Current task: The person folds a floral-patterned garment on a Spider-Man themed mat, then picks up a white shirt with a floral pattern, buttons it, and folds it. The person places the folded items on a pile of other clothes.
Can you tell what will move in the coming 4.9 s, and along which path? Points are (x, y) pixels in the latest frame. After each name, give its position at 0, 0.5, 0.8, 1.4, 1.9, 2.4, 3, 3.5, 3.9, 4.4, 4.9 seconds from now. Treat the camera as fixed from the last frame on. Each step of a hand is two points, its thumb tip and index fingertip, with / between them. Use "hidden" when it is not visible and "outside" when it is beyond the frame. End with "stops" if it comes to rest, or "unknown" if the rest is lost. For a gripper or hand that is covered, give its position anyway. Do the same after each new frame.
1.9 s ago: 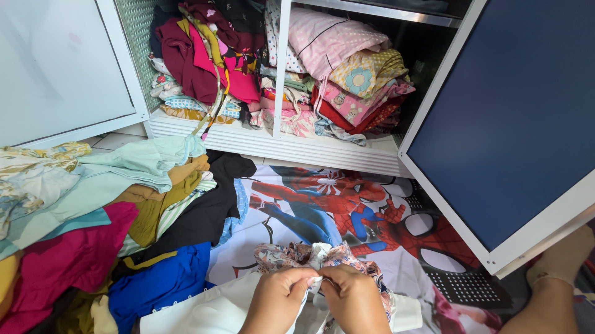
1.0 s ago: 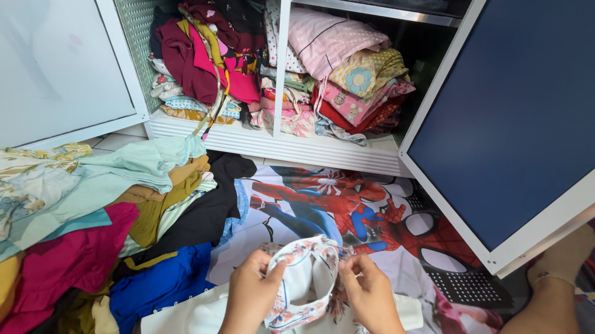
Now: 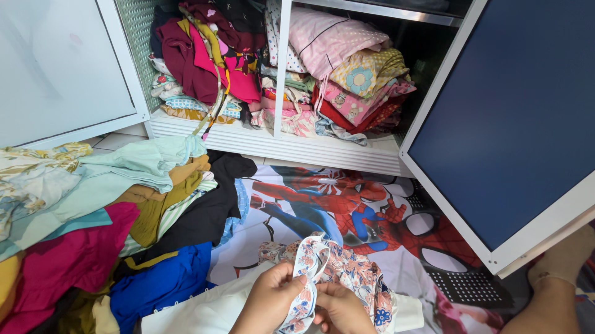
left hand: (305, 280)/(309, 279) (311, 285)/(303, 264) (306, 286)/(301, 265) (308, 279)/(310, 272) (308, 277)/(311, 273) (300, 277)/(309, 273) (309, 286)/(314, 280) (311, 287)/(312, 275) (313, 283)/(313, 272) (314, 273)/(311, 267) (309, 288)/(296, 258)
right hand: (309, 293)/(309, 295) (321, 279)/(323, 284) (319, 281)/(322, 285) (322, 277)/(324, 282) (326, 276)/(328, 280) (324, 280)/(324, 283) (322, 283)/(323, 285) (319, 279)/(318, 284) (322, 277)/(319, 280) (324, 273)/(322, 277) (363, 249)/(357, 254)

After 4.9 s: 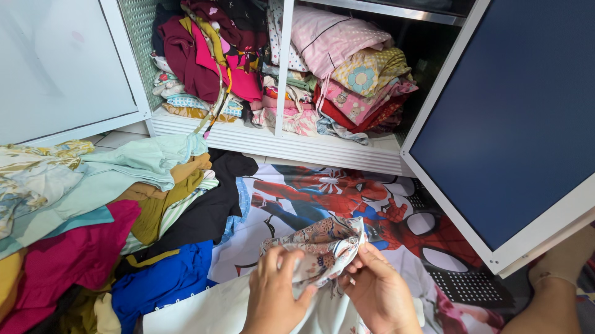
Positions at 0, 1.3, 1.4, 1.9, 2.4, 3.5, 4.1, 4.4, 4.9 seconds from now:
white shirt with floral trim: (318, 283) (310, 288) (307, 288) (308, 286) (319, 283) (317, 281) (302, 280) (297, 268) (297, 256)
left hand: (311, 287)/(298, 257) (299, 262)/(297, 266) (295, 258)/(291, 260) (304, 264)/(300, 255) (316, 284)/(307, 272) (313, 278)/(310, 268) (287, 264)/(301, 275) (269, 262)/(279, 260) (269, 251)/(252, 242)
right hand: (365, 248)/(360, 253) (324, 269)/(332, 280) (317, 280)/(329, 288) (326, 267)/(314, 275) (365, 253)/(357, 240) (336, 269)/(326, 257) (508, 227)/(499, 217) (567, 220)/(554, 210) (575, 221)/(560, 211)

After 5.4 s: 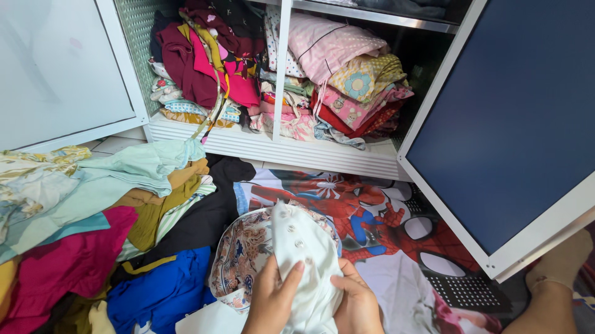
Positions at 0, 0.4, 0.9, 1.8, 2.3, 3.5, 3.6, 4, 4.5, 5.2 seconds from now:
left hand: (299, 267)/(296, 255) (297, 272)/(289, 232) (292, 269)/(284, 262) (315, 275)/(307, 277) (306, 269)/(306, 279) (300, 279)/(303, 292) (304, 278)/(307, 289) (300, 272)/(308, 279) (293, 273)/(296, 275) (313, 290)/(317, 263)

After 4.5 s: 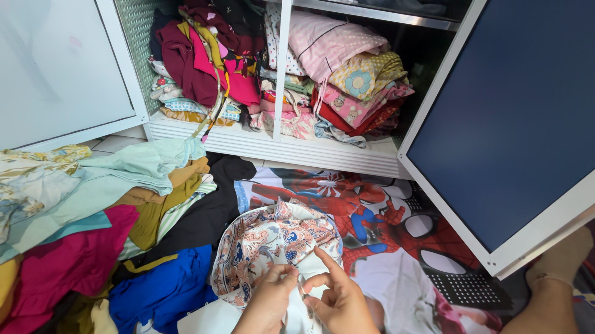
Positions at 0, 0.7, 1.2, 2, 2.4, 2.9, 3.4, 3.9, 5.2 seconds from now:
left hand: (294, 273)/(296, 275) (314, 290)/(317, 263) (316, 286)/(315, 284) (307, 269)/(305, 268) (314, 290)/(312, 283) (310, 276)/(313, 285) (305, 279)/(313, 283) (304, 274)/(312, 279) (316, 289)/(320, 276)

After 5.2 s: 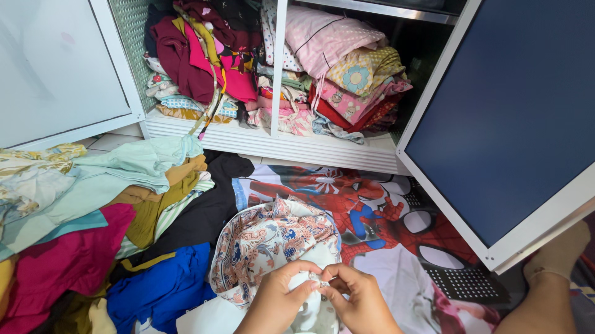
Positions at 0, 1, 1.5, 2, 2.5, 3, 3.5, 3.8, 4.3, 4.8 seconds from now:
left hand: (314, 284)/(318, 271) (319, 281)/(326, 275) (310, 279)/(295, 246) (297, 273)/(293, 244) (303, 272)/(298, 240) (299, 268)/(292, 240) (302, 268)/(289, 249) (297, 275)/(285, 248) (311, 295)/(302, 232) (313, 284)/(310, 272)
right hand: (573, 218)/(554, 206) (563, 213)/(548, 202) (558, 213)/(543, 203) (562, 213)/(546, 201) (561, 213)/(544, 202) (564, 213)/(548, 201) (562, 213)/(547, 201) stops

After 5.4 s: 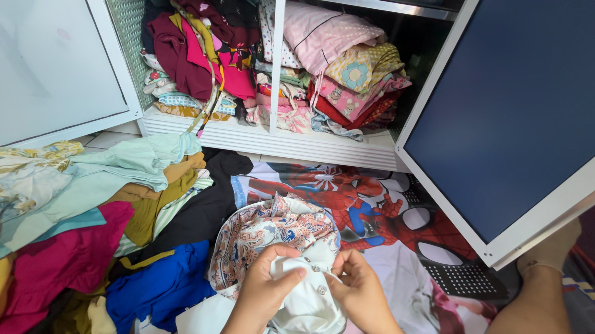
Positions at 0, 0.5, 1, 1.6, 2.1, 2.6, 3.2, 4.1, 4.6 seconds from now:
left hand: (303, 273)/(299, 258) (312, 279)/(312, 262) (301, 275)/(306, 266) (305, 279)/(303, 274) (302, 277)/(304, 282) (299, 270)/(297, 272) (303, 279)/(300, 278) (313, 279)/(310, 275) (312, 275)/(301, 276)

